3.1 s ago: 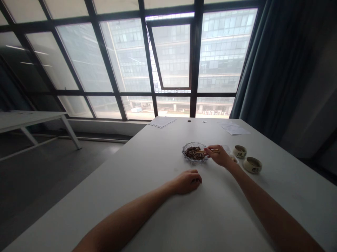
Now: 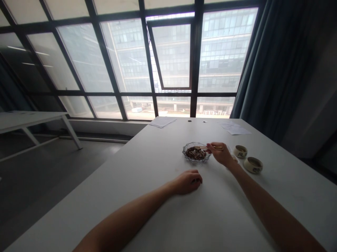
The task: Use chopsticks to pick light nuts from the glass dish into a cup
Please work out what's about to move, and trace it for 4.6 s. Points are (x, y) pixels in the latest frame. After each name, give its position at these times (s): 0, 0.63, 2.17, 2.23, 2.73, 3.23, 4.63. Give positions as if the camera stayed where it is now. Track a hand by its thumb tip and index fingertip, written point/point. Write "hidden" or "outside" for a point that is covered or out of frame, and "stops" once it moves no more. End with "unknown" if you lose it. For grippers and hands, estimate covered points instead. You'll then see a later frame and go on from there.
pair of wooden chopsticks: (209, 148) hidden (207, 151) (207, 150) (218, 142) hidden (208, 153)

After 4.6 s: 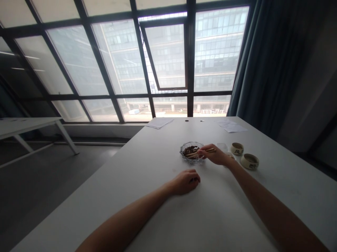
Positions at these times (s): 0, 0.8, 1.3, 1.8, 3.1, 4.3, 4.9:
pair of wooden chopsticks: (202, 152) (207, 149) (206, 149) (203, 150) (206, 148) (266, 141) (243, 141)
right hand: (198, 151)/(199, 156) (203, 143)/(204, 150) (200, 145)/(202, 152) (199, 143)/(200, 150) (202, 143)/(206, 150) (257, 130)/(263, 135) unknown

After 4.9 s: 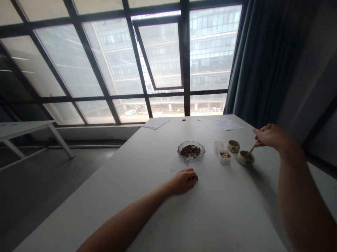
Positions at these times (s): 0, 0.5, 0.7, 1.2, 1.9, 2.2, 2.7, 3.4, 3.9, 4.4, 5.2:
pair of wooden chopsticks: (236, 138) (217, 138) (207, 145) (204, 147) (221, 134) (234, 132) (234, 132) (208, 144) (206, 146) (211, 140) (230, 135)

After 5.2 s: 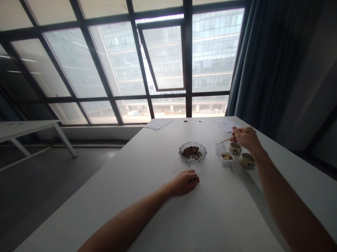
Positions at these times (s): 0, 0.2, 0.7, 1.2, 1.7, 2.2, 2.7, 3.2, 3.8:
pair of wooden chopsticks: (235, 136) (235, 136) (217, 141) (210, 147) (210, 148) (213, 143) (225, 140) (237, 136) (230, 135)
right hand: (231, 128)/(232, 134) (230, 127)/(231, 134) (212, 136)/(213, 142) (205, 143)/(210, 150) (205, 142)/(208, 150) (209, 136)/(210, 144) unknown

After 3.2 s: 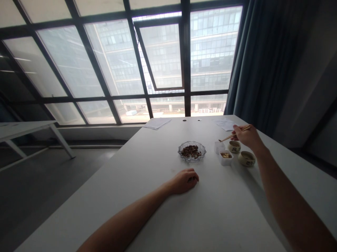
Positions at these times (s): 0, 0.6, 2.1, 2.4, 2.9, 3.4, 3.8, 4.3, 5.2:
pair of wooden chopsticks: (235, 134) (227, 133) (209, 146) (209, 146) (208, 148) (208, 145) (229, 132) (236, 133) (210, 146)
right hand: (231, 126)/(232, 133) (223, 125)/(224, 133) (204, 137)/(207, 146) (203, 138)/(207, 146) (202, 139)/(206, 148) (203, 136)/(207, 145) (224, 122)/(226, 131) (232, 123)/(233, 131) (205, 143)/(209, 149)

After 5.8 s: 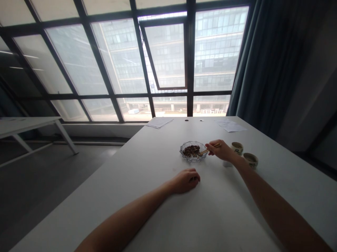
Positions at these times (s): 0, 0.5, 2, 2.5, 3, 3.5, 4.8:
pair of wooden chopsticks: (210, 148) (213, 146) (209, 149) (208, 149) (210, 147) (233, 136) (209, 148)
right hand: (204, 145)/(209, 153) (209, 138)/(212, 146) (204, 144)/(209, 152) (204, 144)/(207, 152) (207, 139)/(209, 147) (228, 126)/(229, 136) (205, 143)/(210, 151)

